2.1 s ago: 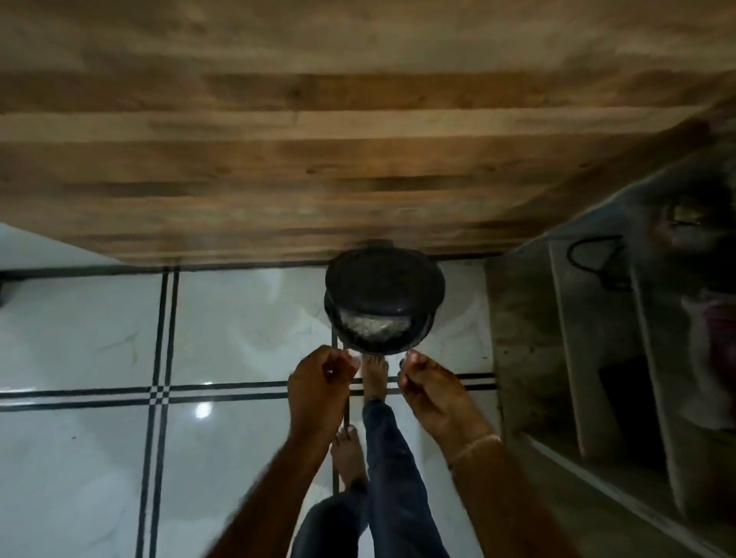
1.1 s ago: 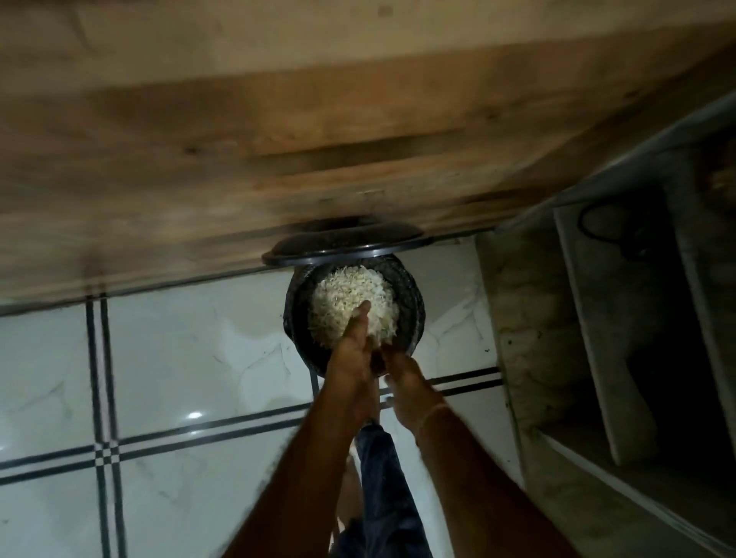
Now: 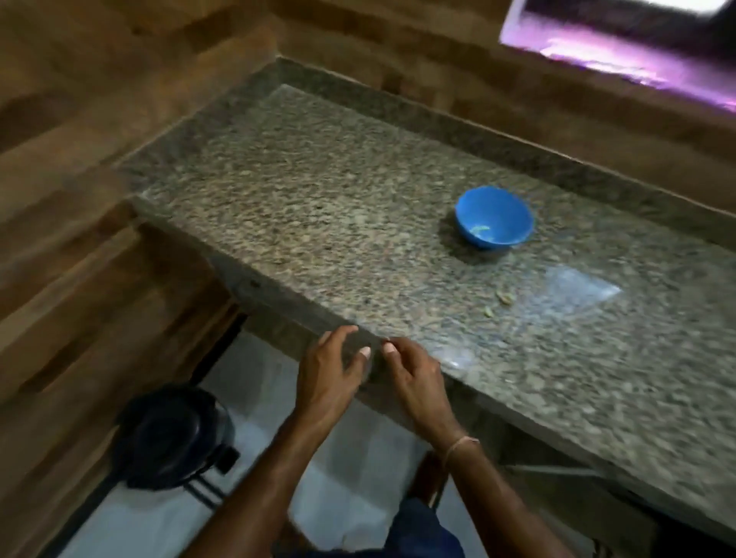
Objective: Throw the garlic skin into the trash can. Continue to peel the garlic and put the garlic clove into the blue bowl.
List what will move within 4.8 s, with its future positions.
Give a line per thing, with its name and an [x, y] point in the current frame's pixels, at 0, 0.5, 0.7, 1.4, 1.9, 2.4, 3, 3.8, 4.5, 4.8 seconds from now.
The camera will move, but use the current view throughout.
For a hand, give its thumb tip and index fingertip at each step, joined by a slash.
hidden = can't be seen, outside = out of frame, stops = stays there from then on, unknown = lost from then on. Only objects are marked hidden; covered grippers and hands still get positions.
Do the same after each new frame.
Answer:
peeled garlic clove: [488, 311] [509, 300] [516, 297] hidden hidden hidden hidden hidden hidden hidden
garlic bulb piece with stem: [505, 298] [505, 298] [505, 298] [505, 298] [526, 286] [562, 278] [566, 284] [559, 286] [550, 293] [544, 304]
left hand: [365, 349]/[356, 332] [500, 305]/[486, 304] [493, 310]/[489, 307] [505, 225]/[510, 214] [535, 278]/[535, 275] [570, 278]/[571, 266] [571, 281]/[569, 276] [564, 285]/[560, 277] [553, 292]/[552, 284] [543, 300]/[543, 293]
right hand: [388, 345]/[381, 347] [527, 320]/[533, 302] [521, 313]/[533, 286] [519, 311]/[535, 283] [549, 297]/[552, 282] [577, 278]/[579, 275] [583, 284]/[585, 280] [578, 282]/[574, 280] [570, 290]/[567, 289] [569, 298]/[564, 299]

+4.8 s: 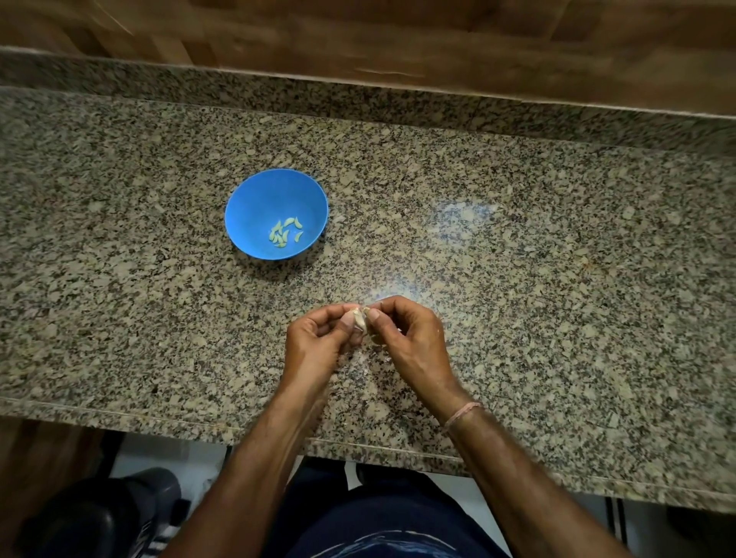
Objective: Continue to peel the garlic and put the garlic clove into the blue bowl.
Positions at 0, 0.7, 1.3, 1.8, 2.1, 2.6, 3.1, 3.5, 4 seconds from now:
garlic bulb piece with stem: [360, 318] [330, 313] stops
small garlic clove: hidden [365, 342] [358, 357] [356, 356] [359, 351] [361, 355] [359, 349] [358, 353] [337, 346]
left hand: [351, 320]/[352, 308] [358, 341]/[362, 347] [348, 358]/[345, 347] [344, 359]/[345, 347] [355, 348]/[357, 347] [357, 351]/[358, 356] [355, 351]/[355, 352] [352, 349]/[351, 348] [332, 338]/[342, 352]
right hand: [374, 312]/[371, 313] [370, 346]/[370, 340] [367, 355]/[365, 355] [375, 354]/[365, 358] [368, 355]/[366, 350] [367, 356]/[370, 355] [366, 352]/[370, 355] [363, 352]/[361, 362] [341, 339]/[342, 366]

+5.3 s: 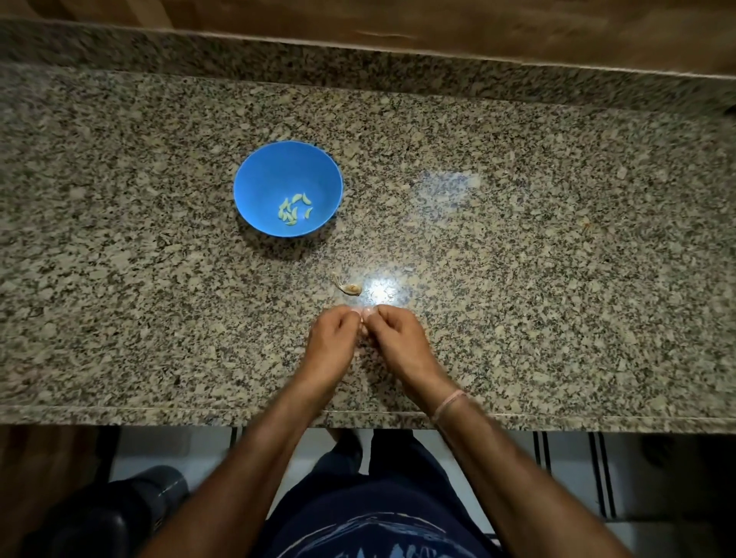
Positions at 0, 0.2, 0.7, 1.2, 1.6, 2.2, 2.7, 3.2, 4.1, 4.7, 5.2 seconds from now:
left hand: [355, 309]/[362, 328] [354, 305]/[354, 327] [353, 314]/[354, 337] [357, 312]/[358, 331] [361, 312]/[362, 329] [357, 312]/[359, 334] [354, 313]/[356, 332] [358, 315]/[363, 335] [366, 313]/[366, 316] [372, 318]/[373, 321] [365, 318]/[365, 324]
right hand: [366, 312]/[367, 334] [367, 320]/[366, 335] [370, 321]/[376, 342] [373, 322]/[378, 341] [378, 323]/[379, 342] [368, 322]/[370, 321] [370, 323]/[371, 330] [374, 329]/[371, 334] [381, 322]/[381, 323] [382, 325]/[382, 316] [386, 321]/[382, 314]

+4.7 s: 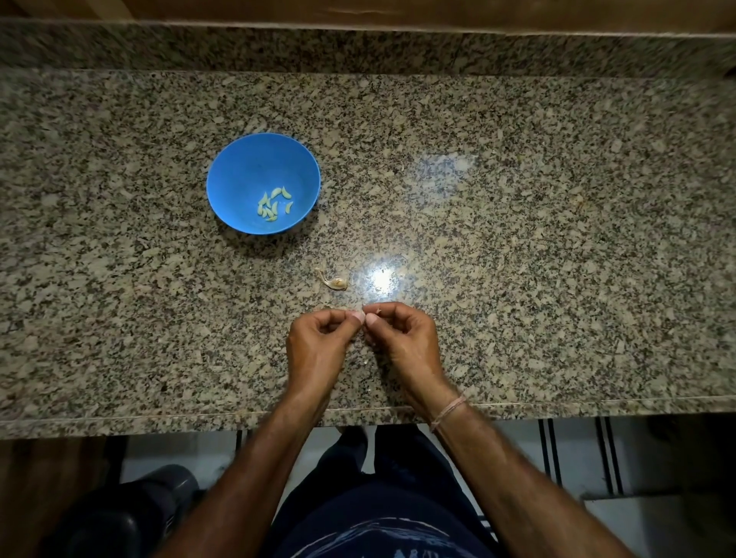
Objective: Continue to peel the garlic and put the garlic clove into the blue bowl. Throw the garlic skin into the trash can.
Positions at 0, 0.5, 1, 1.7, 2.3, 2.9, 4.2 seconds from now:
small garlic clove: [362, 314] [360, 315] [367, 313] [316, 305] [309, 308] stops
garlic skin scraps: hidden [368, 310] [378, 308] [377, 302] [357, 324] [336, 347] [208, 449]
left hand: [357, 313]/[359, 316] [351, 313]/[352, 319] [360, 311]/[361, 306] [311, 308]/[307, 302] [350, 331]/[346, 334] [335, 342]/[328, 349] [201, 447]/[198, 463]
right hand: [368, 321]/[368, 311] [373, 316]/[368, 308] [373, 310]/[373, 317] [384, 316]/[377, 292] [378, 351]/[379, 317] [361, 336]/[372, 293] [223, 439]/[220, 448]

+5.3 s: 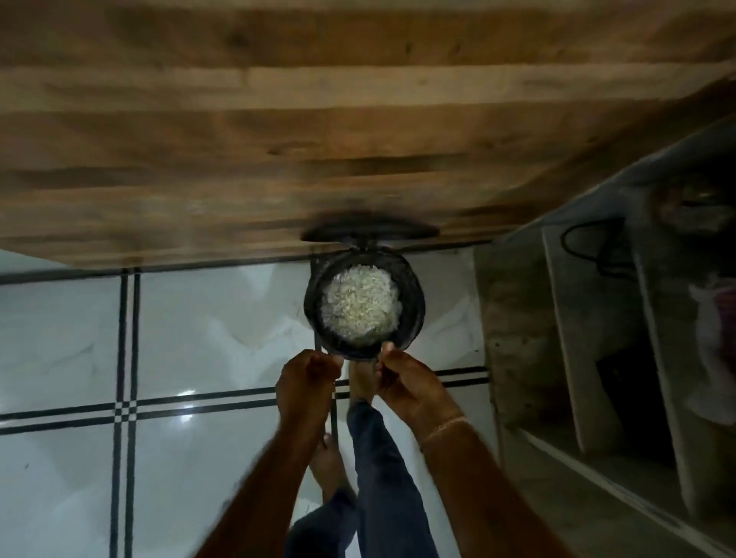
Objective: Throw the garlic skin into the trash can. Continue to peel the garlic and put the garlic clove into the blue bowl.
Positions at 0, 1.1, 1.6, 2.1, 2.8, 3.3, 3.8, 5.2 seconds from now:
left hand: [344, 356]/[339, 367] [384, 323]/[367, 305] outside outside outside outside outside outside
right hand: [379, 353]/[373, 353] [431, 317]/[412, 310] outside outside outside outside outside outside

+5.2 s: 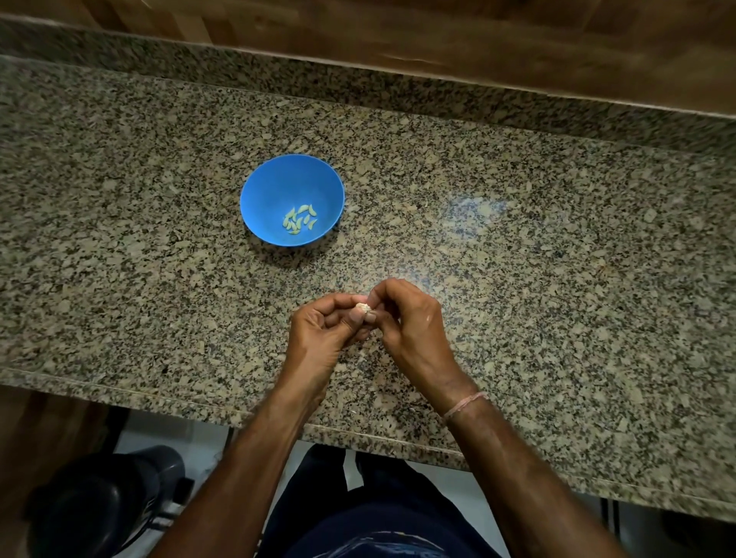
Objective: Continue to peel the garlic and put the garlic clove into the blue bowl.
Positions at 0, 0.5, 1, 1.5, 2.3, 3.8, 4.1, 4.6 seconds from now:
garlic bulb piece with stem: [363, 311] [360, 320] [361, 323] [338, 292] [338, 315] stops
unpeeled garlic clove: hidden hidden hidden [384, 324] [353, 332] [364, 362] stops
left hand: [364, 311]/[366, 300] [357, 323]/[358, 314] [355, 326]/[355, 319] [344, 291]/[334, 285] [348, 332]/[350, 335] [359, 359]/[361, 361] [357, 361]/[356, 369] [355, 352]/[352, 364]
right hand: [375, 307]/[374, 308] [371, 318]/[366, 320] [367, 318]/[365, 320] [382, 326]/[381, 320] [391, 339]/[380, 325] [369, 366]/[370, 365] [362, 363]/[365, 365] [368, 360]/[364, 378]

